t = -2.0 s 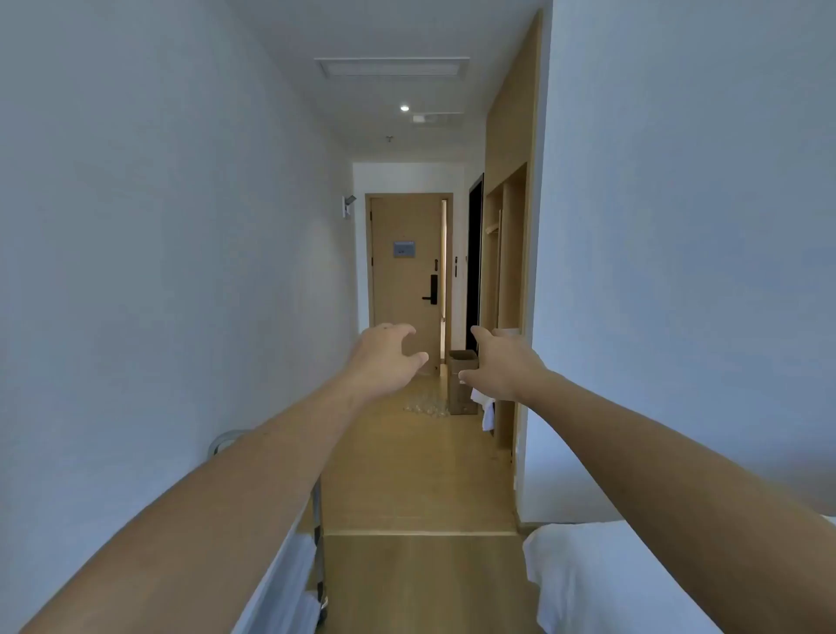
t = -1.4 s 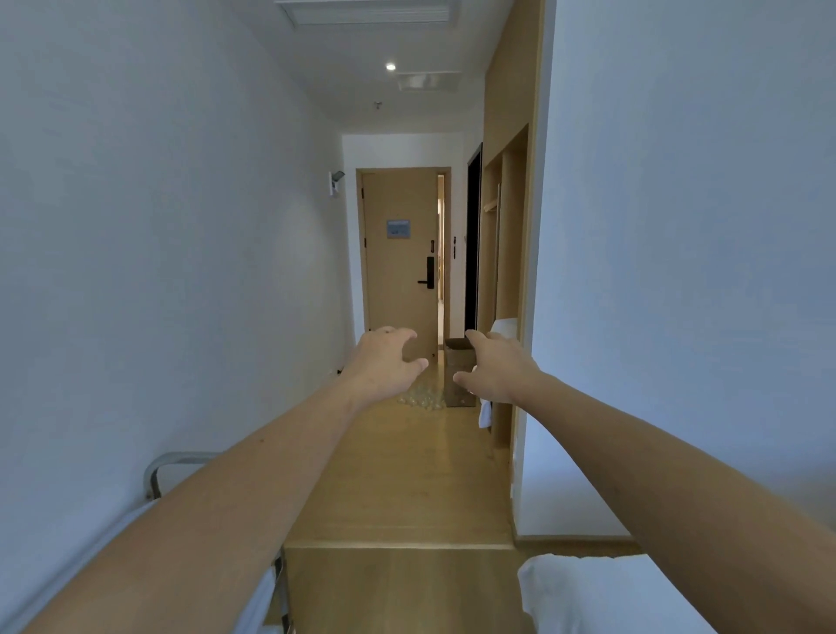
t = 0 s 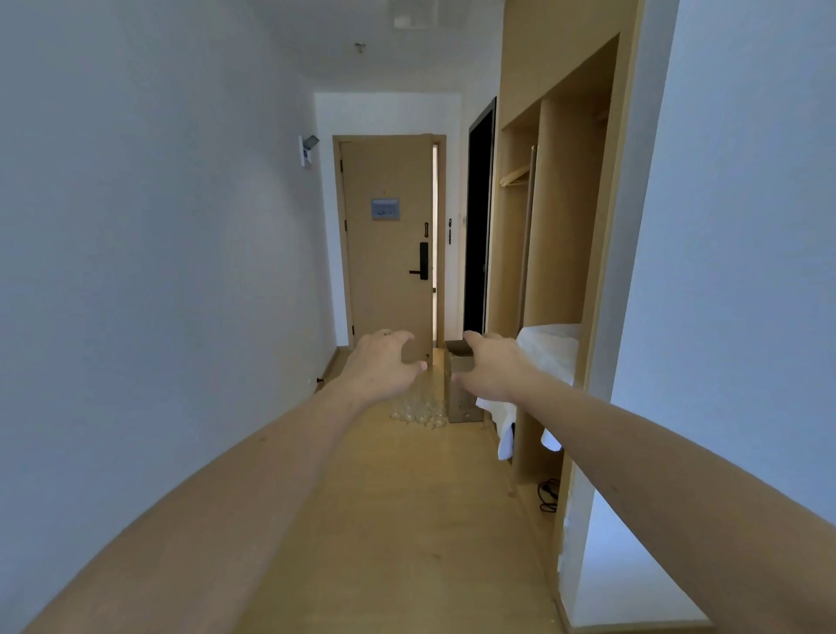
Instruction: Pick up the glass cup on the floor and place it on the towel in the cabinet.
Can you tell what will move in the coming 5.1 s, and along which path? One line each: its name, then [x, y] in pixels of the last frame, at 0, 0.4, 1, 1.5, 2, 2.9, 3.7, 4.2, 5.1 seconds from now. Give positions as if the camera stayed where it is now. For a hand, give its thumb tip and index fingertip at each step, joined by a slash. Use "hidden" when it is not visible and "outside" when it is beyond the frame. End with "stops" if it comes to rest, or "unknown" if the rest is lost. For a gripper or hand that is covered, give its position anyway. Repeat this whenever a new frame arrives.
left hand: [424, 362]/[410, 334] [456, 312]/[442, 292] [444, 303]/[435, 288] [420, 280]/[415, 270] [419, 279]/[413, 270] [450, 266]/[447, 258] [448, 260]/[446, 253] [443, 262]/[441, 256] [480, 286]/[480, 282]
right hand: [453, 375]/[464, 339] [481, 320]/[489, 298] [462, 310]/[467, 296] [437, 286]/[444, 275] [429, 286]/[435, 276] [459, 270]/[462, 263] [454, 263]/[460, 254] [447, 263]/[452, 255] [482, 287]/[490, 285]

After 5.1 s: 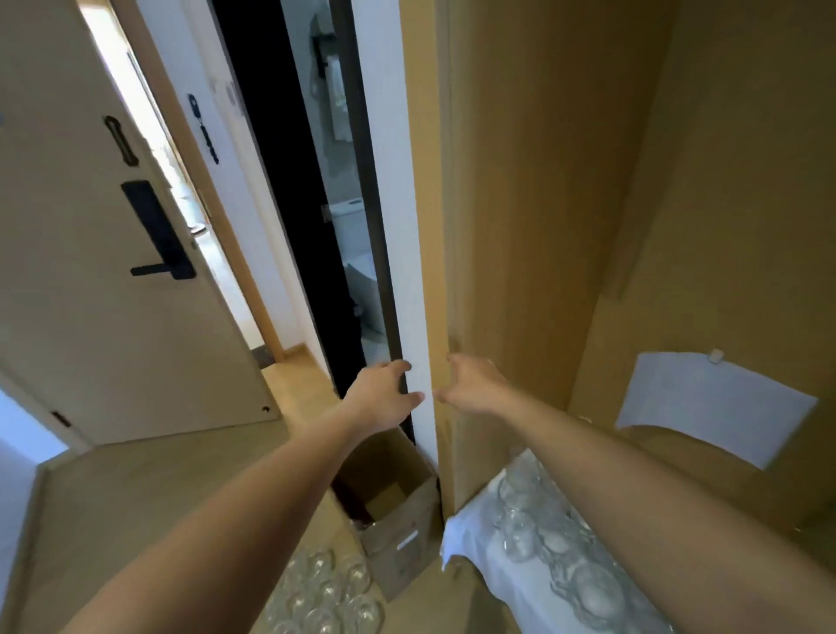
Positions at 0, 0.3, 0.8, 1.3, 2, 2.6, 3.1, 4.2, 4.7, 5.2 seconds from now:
clear patterned glass mug: [594, 588] [594, 588] [594, 588] [594, 588] [594, 588] [594, 588] [601, 591] [555, 529] [518, 530] outside
clear dimpled glass mug: hidden hidden hidden outside outside outside outside [626, 616] outside outside
left hand: [423, 389]/[408, 358] [472, 425]/[465, 400] [520, 477]/[520, 456] [526, 532]/[524, 502] [569, 598]/[564, 572] [568, 602]/[567, 580] [568, 585]/[567, 587] [565, 522]/[555, 533] [534, 515]/[522, 522] outside
right hand: [435, 391]/[445, 355] [489, 427]/[507, 402] [550, 504]/[578, 502] [556, 578]/[587, 585] outside outside outside [628, 619]/outside outside outside

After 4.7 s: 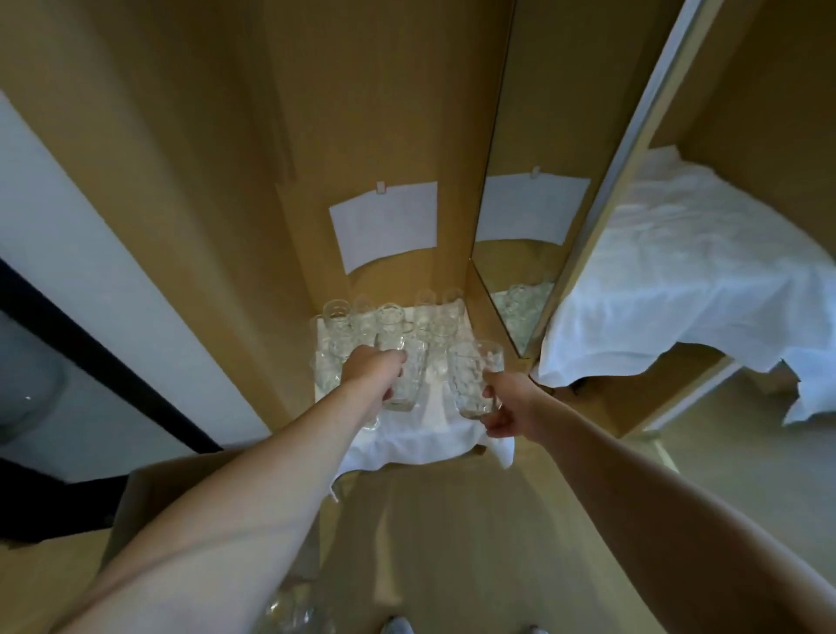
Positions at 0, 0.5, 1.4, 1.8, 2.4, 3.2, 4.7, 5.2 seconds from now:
clear patterned glass mug: [402, 371] [504, 409] [731, 319] [703, 252] [630, 218] [600, 178] [565, 164] [540, 164]
clear dimpled glass mug: [475, 379] [614, 411] outside [806, 272] [702, 219] [646, 174] [620, 172] [619, 169]
left hand: [401, 353]/[398, 366] [511, 368]/[495, 386] [756, 275]/[715, 290] [707, 219]/[706, 240] [627, 196]/[630, 208] [592, 195]/[596, 190] [583, 178]/[547, 163] [558, 186]/[543, 154]
right hand: [484, 369]/[486, 396] [628, 400]/[629, 431] outside [827, 262]/[821, 292] [714, 209]/[715, 234] [652, 181]/[655, 197] [627, 193]/[613, 174] [628, 187]/[611, 176]

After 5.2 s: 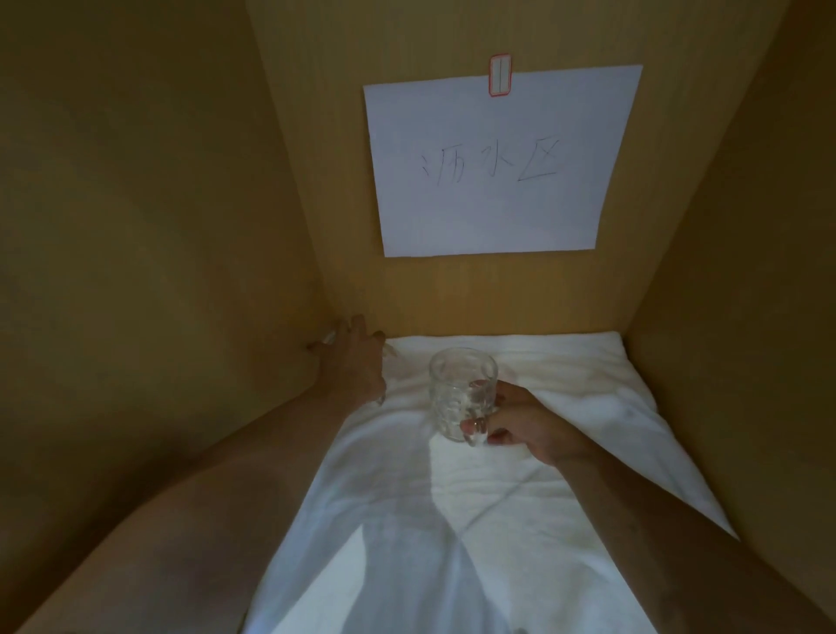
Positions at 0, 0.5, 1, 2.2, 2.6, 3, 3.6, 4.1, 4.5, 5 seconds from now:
clear patterned glass mug: [359, 362] [388, 369] [377, 371] [376, 368] [377, 362] [377, 356] [373, 341] stops
clear dimpled glass mug: [462, 393] [464, 387] [465, 368] [429, 361] [428, 354] [425, 354] [425, 345] stops
left hand: [381, 399]/[375, 343] [404, 369]/[403, 327] [396, 356]/[384, 328] [390, 360]/[381, 316] [393, 351]/[381, 310] [394, 352]/[373, 308] [400, 358]/[363, 309] [412, 424]/[372, 359] [400, 540]/[360, 449] outside
right hand: [461, 434]/[461, 395] [463, 415]/[463, 387] [462, 398]/[476, 354] [445, 380]/[427, 311] [442, 371]/[422, 303] [442, 374]/[422, 302] [428, 399]/[435, 323] [432, 447]/[444, 358] [426, 552]/[450, 434] outside

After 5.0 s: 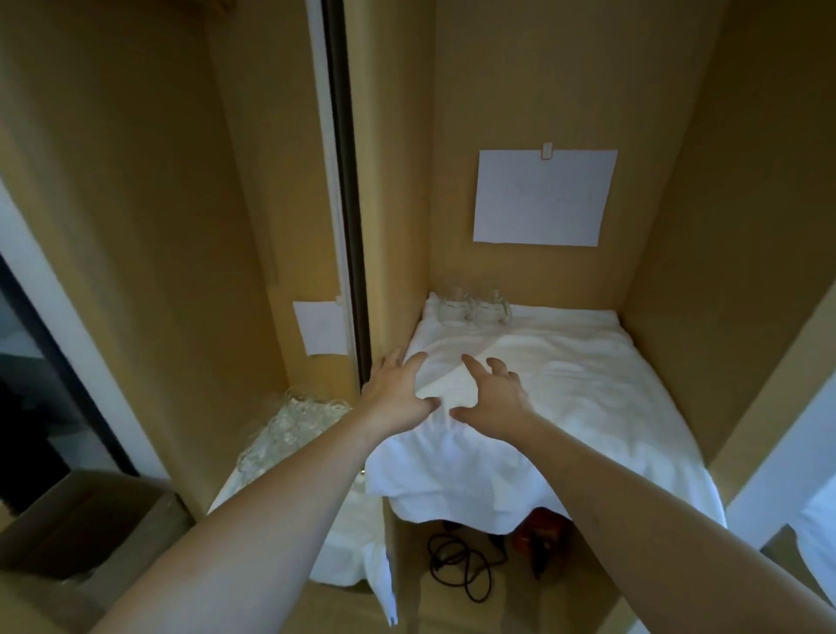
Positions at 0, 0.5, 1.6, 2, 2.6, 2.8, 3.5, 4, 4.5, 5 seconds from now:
smooth clear glass tumbler: hidden hidden hidden [265, 491] [265, 491] [265, 491] [266, 490] [257, 457] [239, 356] [189, 282]
clear faceted glass mug: hidden hidden hidden [300, 473] [300, 473] [300, 473] [300, 472] [296, 454] [287, 371] [262, 283]
left hand: [440, 397]/[421, 348] [327, 461]/[308, 414] [255, 447]/[227, 424] [249, 456]/[227, 434] [239, 483]/[226, 464] [249, 483]/[238, 465] [268, 491]/[257, 472] [257, 460]/[247, 439] [240, 362]/[228, 341] [198, 277]/[171, 260]
right hand: [451, 409]/[467, 351] [345, 483]/[361, 416] [276, 458]/[291, 423] [267, 464]/[287, 438] [265, 486]/[295, 473] [273, 491]/[302, 481] [287, 492]/[293, 495] [286, 475]/[289, 475] [272, 375]/[280, 384] [246, 286]/[261, 302]

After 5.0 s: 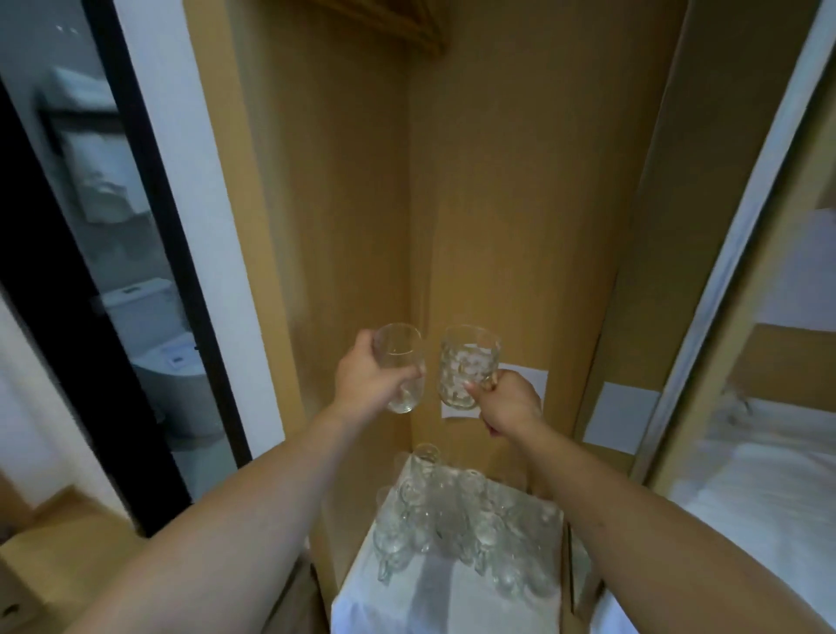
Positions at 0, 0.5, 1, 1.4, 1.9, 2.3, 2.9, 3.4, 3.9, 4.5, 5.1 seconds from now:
smooth clear glass tumbler: [400, 367] [371, 372] [341, 402] [399, 475] [605, 553] [814, 594] outside [815, 498] [757, 465] [749, 453] [741, 445]
clear faceted glass mug: [468, 367] [454, 371] [454, 408] [544, 517] [788, 624] outside outside outside outside outside [820, 463]
left hand: [424, 370]/[387, 342] [409, 354]/[349, 327] [374, 384]/[324, 337] [439, 485]/[393, 404] [725, 611]/[608, 462] outside/[806, 504] outside outside/[806, 435] [821, 457]/[744, 418] [806, 451]/[738, 416] [786, 442]/[741, 408]
right hand: [466, 379]/[482, 400] [457, 392]/[486, 421] [448, 435]/[482, 475] [532, 568]/outside outside outside outside outside outside outside [835, 495]/[823, 456]

